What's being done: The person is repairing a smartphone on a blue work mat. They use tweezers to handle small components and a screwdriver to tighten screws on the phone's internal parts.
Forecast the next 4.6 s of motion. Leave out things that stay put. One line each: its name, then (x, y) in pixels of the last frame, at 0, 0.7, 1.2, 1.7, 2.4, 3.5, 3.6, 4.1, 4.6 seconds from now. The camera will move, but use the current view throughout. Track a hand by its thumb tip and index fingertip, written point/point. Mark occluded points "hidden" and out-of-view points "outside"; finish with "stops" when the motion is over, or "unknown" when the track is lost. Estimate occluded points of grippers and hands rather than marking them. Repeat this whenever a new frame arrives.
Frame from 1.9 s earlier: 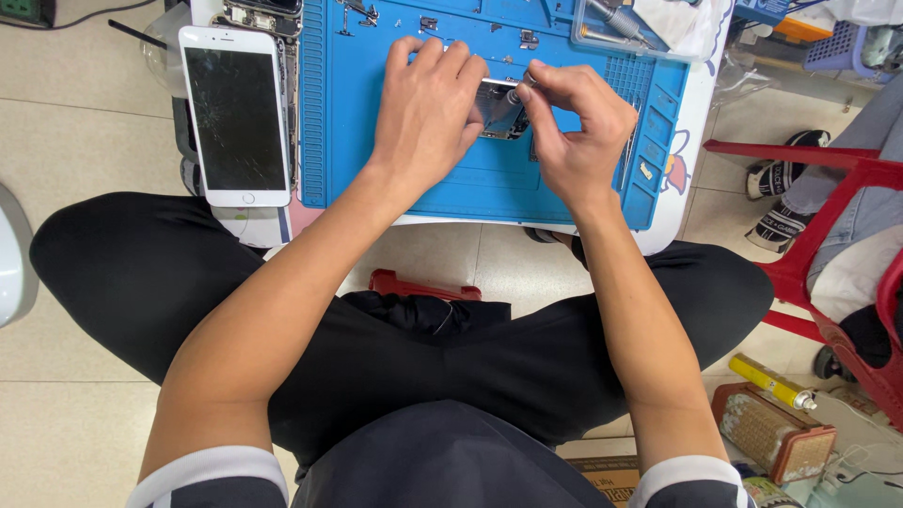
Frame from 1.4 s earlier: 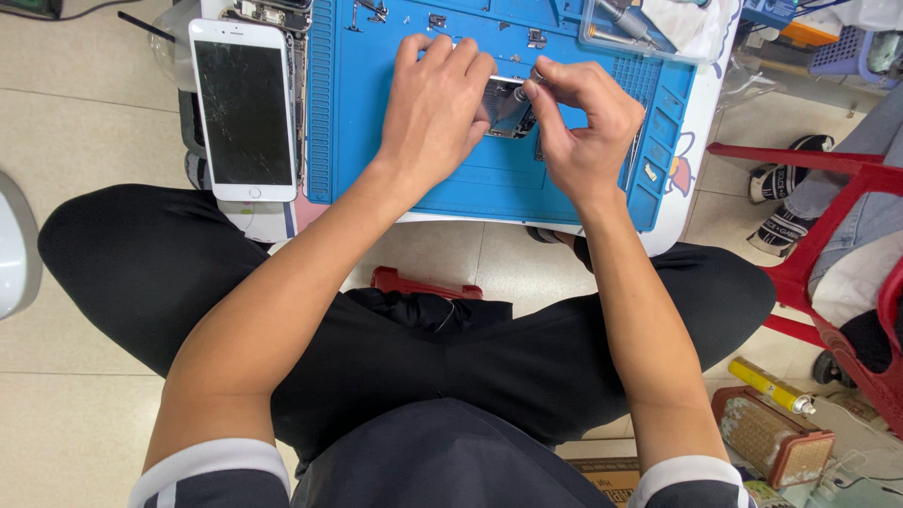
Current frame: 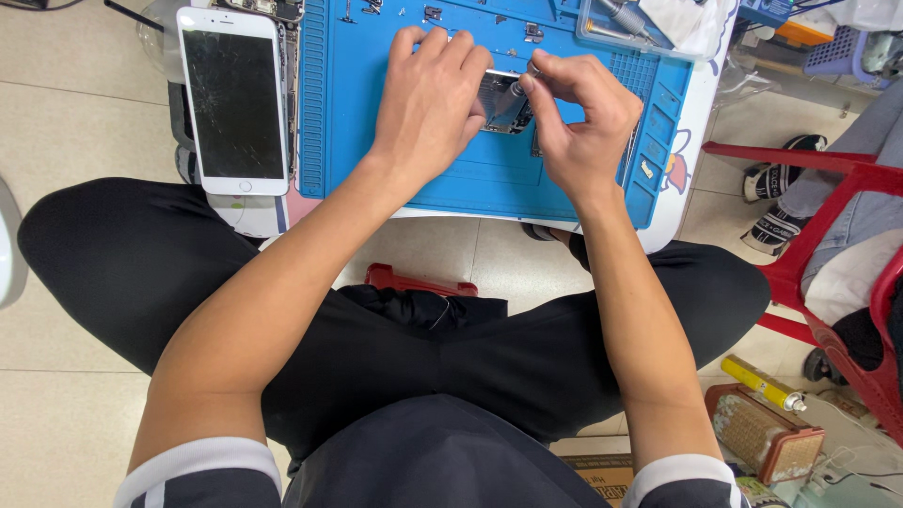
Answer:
right hand: (527, 74)/(535, 59) (527, 74)/(536, 59) (527, 76)/(535, 61) (535, 74)/(542, 58) (529, 75)/(537, 63) (527, 78)/(535, 63) (527, 76)/(534, 64) (521, 77)/(525, 63) (508, 77)/(519, 69)

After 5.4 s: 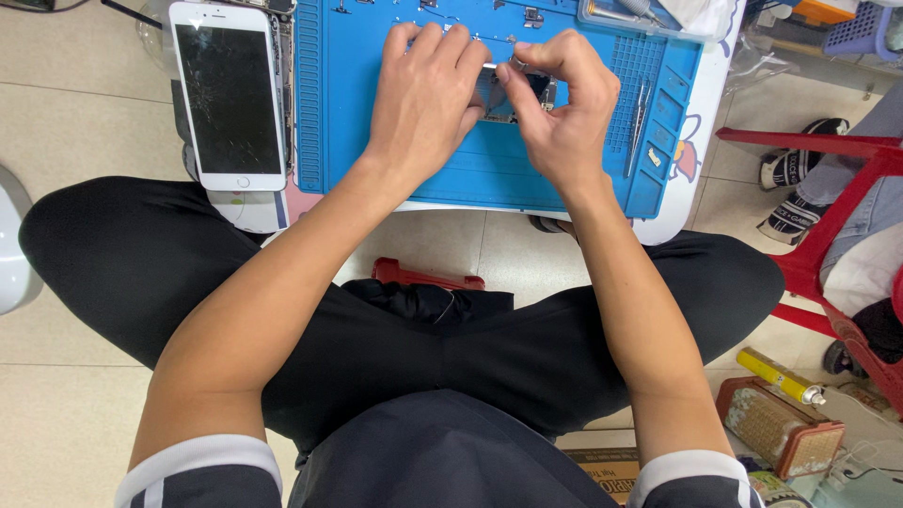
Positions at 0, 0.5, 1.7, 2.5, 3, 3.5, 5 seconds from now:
right hand: (505, 61)/(518, 60) (507, 60)/(520, 56) (507, 50)/(506, 25) (508, 50)/(514, 29) (511, 54)/(499, 38) (512, 48)/(513, 51) (509, 55)/(502, 36)

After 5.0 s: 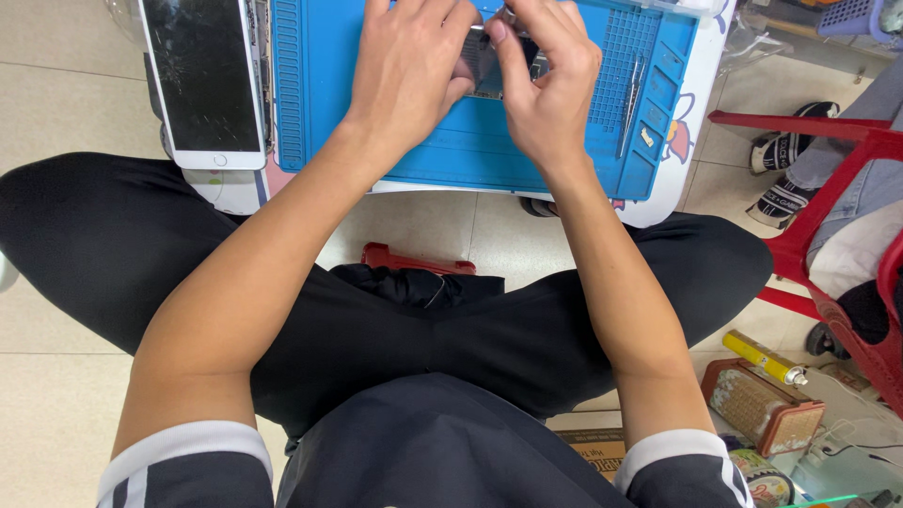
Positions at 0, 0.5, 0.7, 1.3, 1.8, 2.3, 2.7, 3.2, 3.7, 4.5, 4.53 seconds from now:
gray precision screwdriver: (492, 40) (499, 38) (494, 44) (494, 43) (571, 73) (541, 82) (515, 89) (520, 72) (527, 68) (524, 74) (523, 74)
right hand: (500, 21)/(493, 0) (508, 20)/(501, 5) (501, 23)/(495, 5) (497, 24)/(496, 5) (560, 75)/(542, 56) (490, 121)/(478, 97) (540, 71)/(532, 88) (526, 56)/(528, 66) (512, 54)/(527, 67) (513, 56)/(513, 48) (514, 55)/(511, 45)

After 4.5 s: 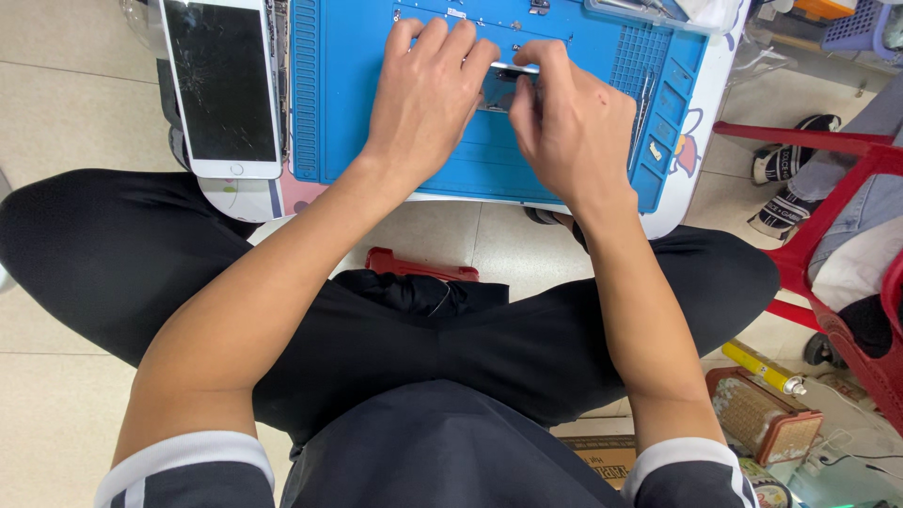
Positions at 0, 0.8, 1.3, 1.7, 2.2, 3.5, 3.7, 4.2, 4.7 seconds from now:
gray precision screwdriver: (536, 93) (511, 86) (507, 82) (503, 79) (499, 75) (497, 66) (497, 64) (507, 56) (511, 65)
left hand: (467, 71)/(480, 58) (476, 74)/(474, 54) (478, 77)/(478, 51) (475, 76)/(477, 48) (475, 77)/(473, 49) (473, 76)/(472, 49) (471, 75)/(471, 45) (474, 77)/(481, 41) (470, 69)/(482, 39)
right hand: (528, 74)/(526, 65) (514, 95)/(509, 66) (514, 91)/(521, 79) (511, 59)/(525, 56) (515, 44)/(514, 38) (515, 58)/(509, 43) (506, 49)/(496, 33) (520, 37)/(514, 15) (516, 52)/(516, 26)

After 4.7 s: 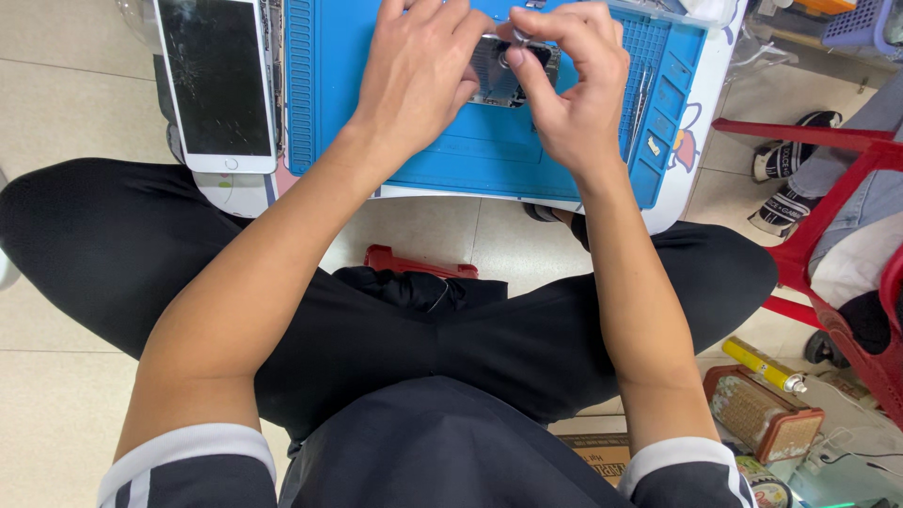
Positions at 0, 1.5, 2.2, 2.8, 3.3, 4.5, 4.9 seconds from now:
gray precision screwdriver: (508, 58) (578, 70) outside outside stops
left hand: (468, 64)/(480, 33) (474, 67)/(478, 45) (498, 94)/(478, 41) (481, 89)/(481, 32) (473, 75)/(489, 13) (447, 77)/(482, 22) (419, 73)/(431, 9)
right hand: (514, 46)/(513, 19) (596, 25)/outside outside outside (540, 100)/(538, 91) (507, 126)/(496, 103) (504, 106)/(498, 79)

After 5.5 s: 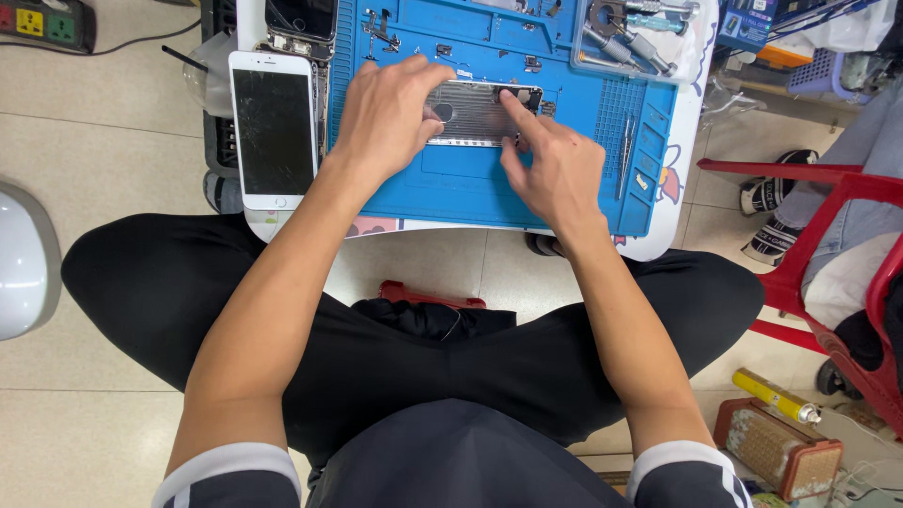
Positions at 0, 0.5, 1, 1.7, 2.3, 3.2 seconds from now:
opened silver phone housing: (476, 114) (480, 123) (486, 145) (464, 157) (468, 156) (479, 152)
metal tweezers: (625, 155) (625, 155) (625, 155) (625, 155) (635, 150) (514, 221)
left hand: (443, 124)/(450, 76) (439, 126)/(458, 80) (460, 139)/(469, 95) (437, 120)/(434, 116) (438, 117)/(421, 117) (496, 197)/(493, 204)
right hand: (511, 138)/(504, 94) (518, 108)/(515, 102) (535, 118)/(527, 120) (633, 135)/(642, 135) (626, 168)/(638, 155) (524, 230)/(523, 223)

